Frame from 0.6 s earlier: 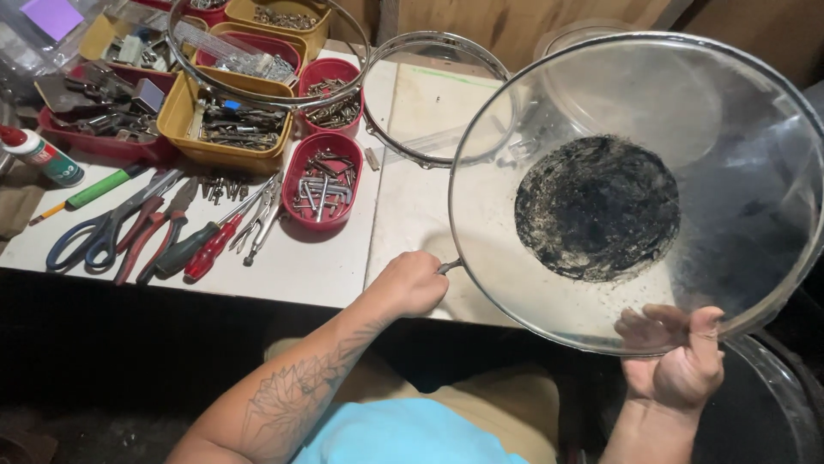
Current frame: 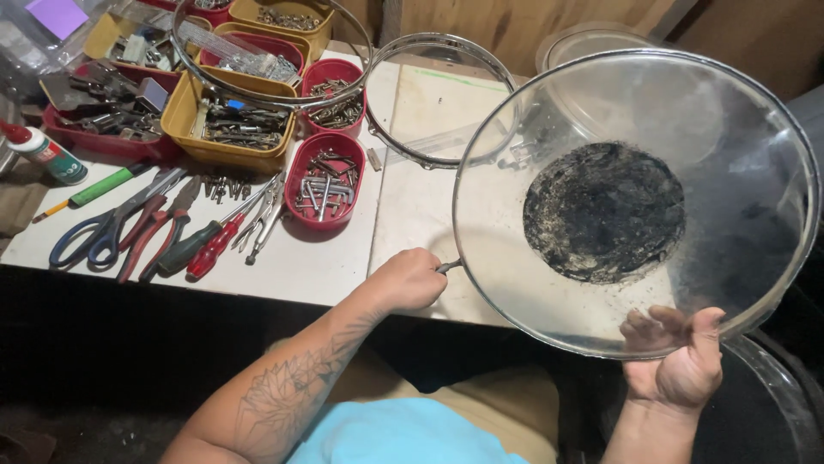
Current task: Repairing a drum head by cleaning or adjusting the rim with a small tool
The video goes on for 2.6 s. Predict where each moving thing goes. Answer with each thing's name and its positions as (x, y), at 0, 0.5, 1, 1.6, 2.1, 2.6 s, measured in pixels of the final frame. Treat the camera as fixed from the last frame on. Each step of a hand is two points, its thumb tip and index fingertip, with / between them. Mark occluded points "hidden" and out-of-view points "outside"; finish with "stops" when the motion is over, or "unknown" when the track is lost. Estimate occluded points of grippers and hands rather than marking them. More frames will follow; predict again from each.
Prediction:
clear drum head with black center patch: (636, 204) (635, 197) (617, 204) (631, 204) (636, 205) (629, 201)
right hand: (719, 312)/(662, 315) (719, 312)/(652, 315) (712, 297)/(683, 310) (717, 310)/(653, 312) (718, 315)/(655, 318) (724, 302)/(674, 312)

